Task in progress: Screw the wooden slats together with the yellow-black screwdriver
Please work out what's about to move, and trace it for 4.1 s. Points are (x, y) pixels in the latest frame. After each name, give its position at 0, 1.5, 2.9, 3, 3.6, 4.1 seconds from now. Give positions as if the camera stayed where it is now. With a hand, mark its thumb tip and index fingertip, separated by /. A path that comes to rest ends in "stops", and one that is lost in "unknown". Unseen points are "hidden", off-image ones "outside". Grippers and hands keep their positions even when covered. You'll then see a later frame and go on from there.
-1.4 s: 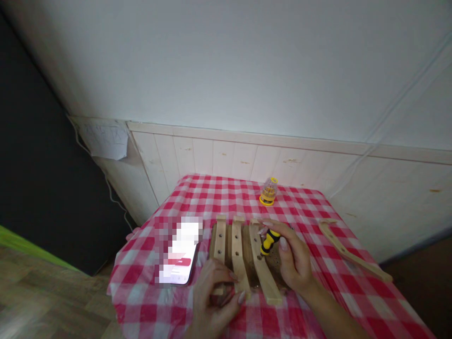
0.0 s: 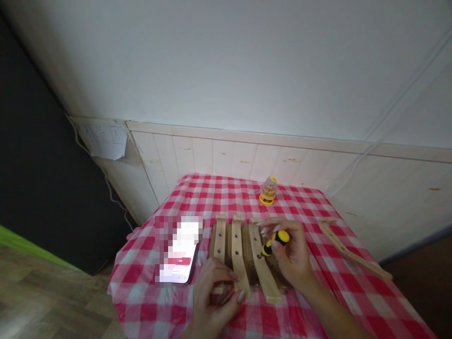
right hand: (272, 237)/(274, 232) (287, 225)/(266, 236) (273, 241)/(270, 238) (280, 238)/(266, 235) (275, 238)/(259, 236) (273, 236)/(268, 230)

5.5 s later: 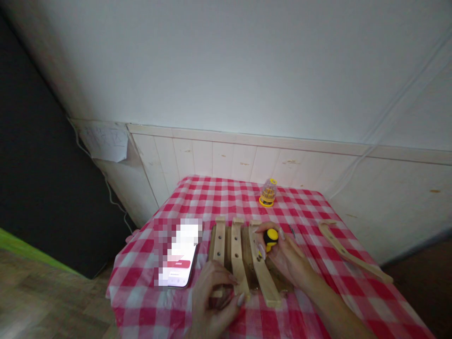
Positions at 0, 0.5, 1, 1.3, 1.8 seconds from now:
yellow-black screwdriver: (270, 239) (268, 244) (270, 240) (269, 243) (265, 247)
right hand: (278, 229)/(259, 238) (273, 239)/(264, 236) (276, 232)/(259, 240) (268, 243)/(265, 239) (273, 244)/(256, 239)

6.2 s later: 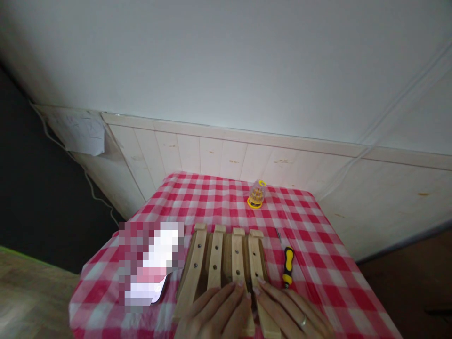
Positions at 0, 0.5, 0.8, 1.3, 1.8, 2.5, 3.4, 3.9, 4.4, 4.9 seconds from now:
left hand: (242, 319)/(249, 300) (243, 320)/(250, 300) (246, 320)/(250, 299) (245, 319)/(250, 300) (246, 319)/(250, 300) (255, 328)/(252, 297) (255, 326)/(259, 276) (258, 330)/(260, 276) outside/(260, 275) (286, 335)/(263, 276)

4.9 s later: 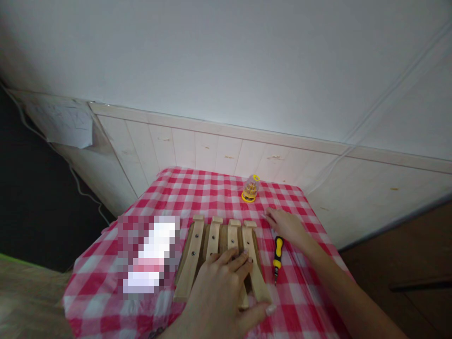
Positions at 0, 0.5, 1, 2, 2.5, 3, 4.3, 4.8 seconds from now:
small metal screw: (268, 221) (258, 253) (249, 253) (249, 255) (252, 260) stops
right hand: (266, 214)/(267, 219) (258, 243)/(264, 256) (248, 251)/(256, 266) (250, 251)/(254, 265) (252, 249)/(252, 259) (248, 252)/(251, 258) (254, 249)/(253, 249) (257, 246)/(254, 248)

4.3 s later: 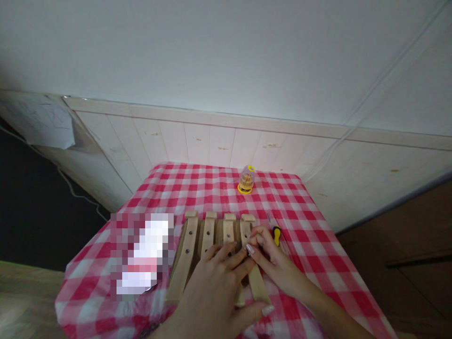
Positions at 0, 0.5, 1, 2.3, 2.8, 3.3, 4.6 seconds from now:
yellow-black screwdriver: (276, 239) (276, 239) (275, 249) hidden (328, 311) (271, 209) (260, 230)
right hand: (250, 243)/(250, 242) (253, 239)/(251, 241) (273, 233)/(286, 250) unknown

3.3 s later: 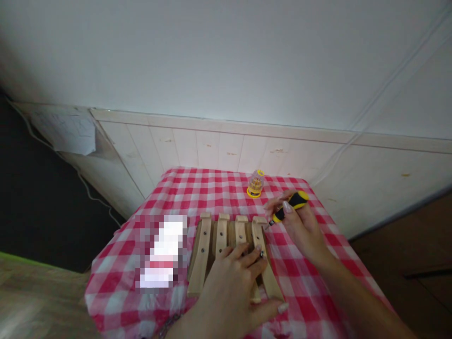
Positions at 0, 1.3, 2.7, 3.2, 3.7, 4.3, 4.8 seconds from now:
yellow-black screwdriver: (288, 207) (280, 228) (278, 233) stops
right hand: (286, 202)/(282, 201) (288, 225)/(267, 221) (280, 236)/(270, 230) (274, 231)/(261, 227) (275, 234)/(265, 232) (284, 226)/(272, 227) (285, 216)/(264, 229)

